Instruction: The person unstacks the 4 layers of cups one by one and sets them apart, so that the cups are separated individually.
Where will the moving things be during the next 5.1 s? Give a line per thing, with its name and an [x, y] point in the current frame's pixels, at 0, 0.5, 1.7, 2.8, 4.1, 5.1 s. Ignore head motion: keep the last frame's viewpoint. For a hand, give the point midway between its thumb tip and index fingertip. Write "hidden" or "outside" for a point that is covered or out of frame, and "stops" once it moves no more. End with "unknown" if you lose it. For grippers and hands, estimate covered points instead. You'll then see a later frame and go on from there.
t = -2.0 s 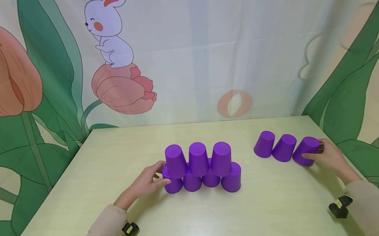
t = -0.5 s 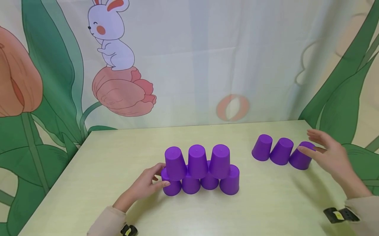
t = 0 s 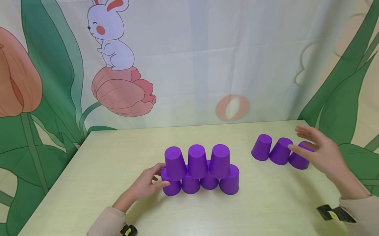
purple plastic cup: [220, 161] [220, 161] [220, 161] [220, 160] [265, 151] [273, 159]
right hand: [285, 135] [267, 137] [227, 144] [217, 149] [260, 140] [267, 148]

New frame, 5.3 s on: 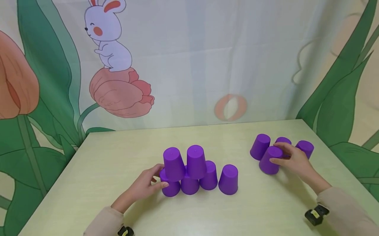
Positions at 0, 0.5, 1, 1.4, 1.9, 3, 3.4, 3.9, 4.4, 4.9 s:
purple plastic cup: [196, 162] [196, 162] [196, 162] [196, 162] [196, 162] [196, 162] [196, 162] [196, 162] [198, 160] [208, 161]
right hand: [265, 148] [267, 147] [263, 138] [252, 136] [238, 137] [205, 143] [199, 146] [194, 150] [196, 150] [205, 149]

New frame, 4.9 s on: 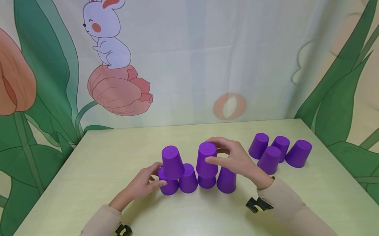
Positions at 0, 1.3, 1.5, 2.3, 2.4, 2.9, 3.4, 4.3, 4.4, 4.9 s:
purple plastic cup: [207, 160] [241, 156] [247, 155] [270, 154] [273, 154] [289, 153] [299, 156] [294, 162] stops
right hand: [204, 148] [237, 144] [243, 143] [263, 142] [266, 142] [282, 142] [289, 144] [287, 151] stops

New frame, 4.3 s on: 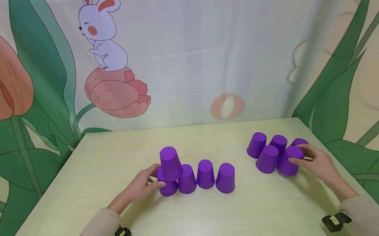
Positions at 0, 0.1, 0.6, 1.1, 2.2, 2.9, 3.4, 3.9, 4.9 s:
right hand: [285, 149] [285, 150] [283, 151] [286, 144] [260, 139] [238, 137] [222, 140] [201, 143] [170, 153]

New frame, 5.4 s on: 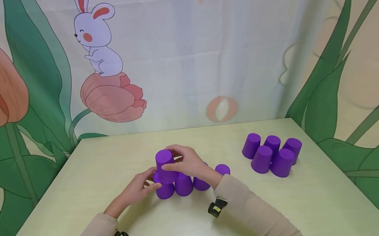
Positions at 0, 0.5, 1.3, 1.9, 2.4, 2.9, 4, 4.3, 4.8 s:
purple plastic cup: [166, 167] [169, 166] [183, 164] [198, 161] [216, 159] [235, 155] [264, 163] [268, 168] [271, 172]
right hand: [164, 156] [167, 156] [180, 154] [195, 151] [214, 150] [232, 147] [260, 153] [263, 158] [265, 163]

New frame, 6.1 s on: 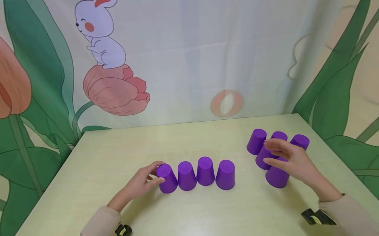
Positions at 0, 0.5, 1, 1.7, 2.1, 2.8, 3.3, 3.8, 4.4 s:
purple plastic cup: [226, 174] [226, 174] [225, 175] [225, 168] [229, 154] [234, 143] [239, 144] stops
right hand: [258, 148] [234, 152] [222, 161] [221, 157] [226, 144] [230, 132] [234, 131] [237, 131] [234, 134]

